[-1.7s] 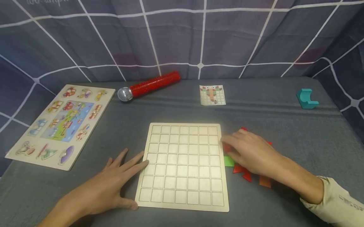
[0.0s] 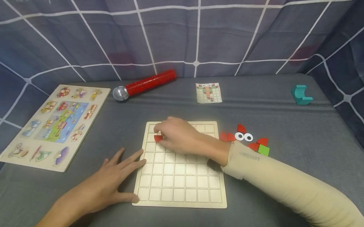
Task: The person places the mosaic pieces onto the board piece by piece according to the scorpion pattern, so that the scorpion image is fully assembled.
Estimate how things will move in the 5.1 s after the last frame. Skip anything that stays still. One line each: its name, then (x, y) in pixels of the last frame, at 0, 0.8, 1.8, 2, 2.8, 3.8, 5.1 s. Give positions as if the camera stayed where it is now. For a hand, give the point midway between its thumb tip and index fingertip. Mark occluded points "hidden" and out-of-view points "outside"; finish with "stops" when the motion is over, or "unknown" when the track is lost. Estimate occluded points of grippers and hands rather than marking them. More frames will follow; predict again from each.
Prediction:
right hand: (157, 141) (151, 139) (155, 139) (161, 140) (215, 140) (220, 137) (219, 139)

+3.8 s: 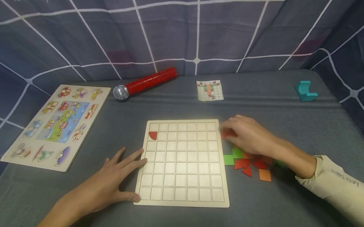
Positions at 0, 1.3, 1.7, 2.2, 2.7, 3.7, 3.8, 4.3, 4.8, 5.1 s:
red quarter-circle tile: (225, 135) (222, 133) (222, 132) (222, 132) (204, 129) (162, 129) stops
right hand: (222, 135) (221, 137) (220, 137) (221, 138) (201, 134) (163, 132) (162, 132) (159, 129) stops

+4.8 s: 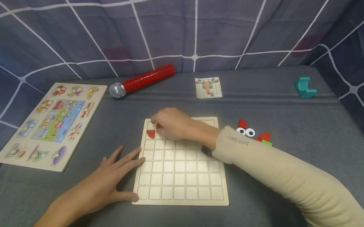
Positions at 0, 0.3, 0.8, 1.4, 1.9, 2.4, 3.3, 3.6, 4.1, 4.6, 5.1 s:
green square tile: (228, 159) (228, 159) (228, 159) (228, 159) (228, 159) (228, 159) (228, 156) (227, 155) (227, 150) (190, 144) (162, 133)
right hand: (155, 128) (157, 127) (162, 125) (203, 132) (231, 152) (235, 152) (225, 159) (225, 159) (224, 156) (190, 148) (161, 136)

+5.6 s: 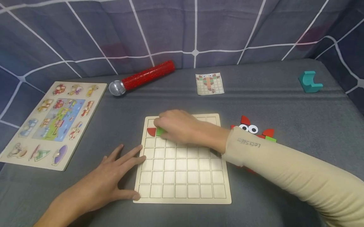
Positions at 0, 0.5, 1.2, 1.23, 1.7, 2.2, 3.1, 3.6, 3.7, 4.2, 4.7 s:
right hand: (159, 135) (159, 136) (164, 137) (165, 137) (178, 138) (209, 141) (234, 138) (240, 131) (240, 131) (239, 135) (238, 132)

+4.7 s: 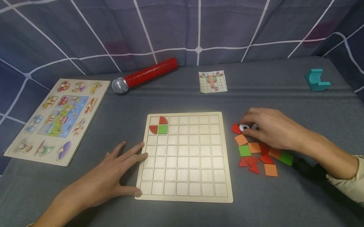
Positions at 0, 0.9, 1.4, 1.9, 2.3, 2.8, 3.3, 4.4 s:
round white eye tile: (244, 127) (180, 120) (172, 119) stops
right hand: (241, 131) (177, 120) (168, 119) (169, 120) (172, 119) (196, 133) (219, 152) (239, 151)

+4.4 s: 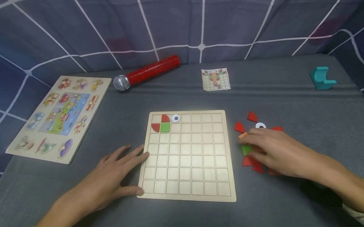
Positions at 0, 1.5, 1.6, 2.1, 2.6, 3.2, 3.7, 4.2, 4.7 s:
red quarter-circle tile: hidden (256, 159) (255, 159) (216, 139) (182, 123) (175, 128) stops
right hand: (243, 150) (250, 163) (250, 164) (215, 144) (180, 126) (174, 130) (176, 130) (178, 130) (193, 130)

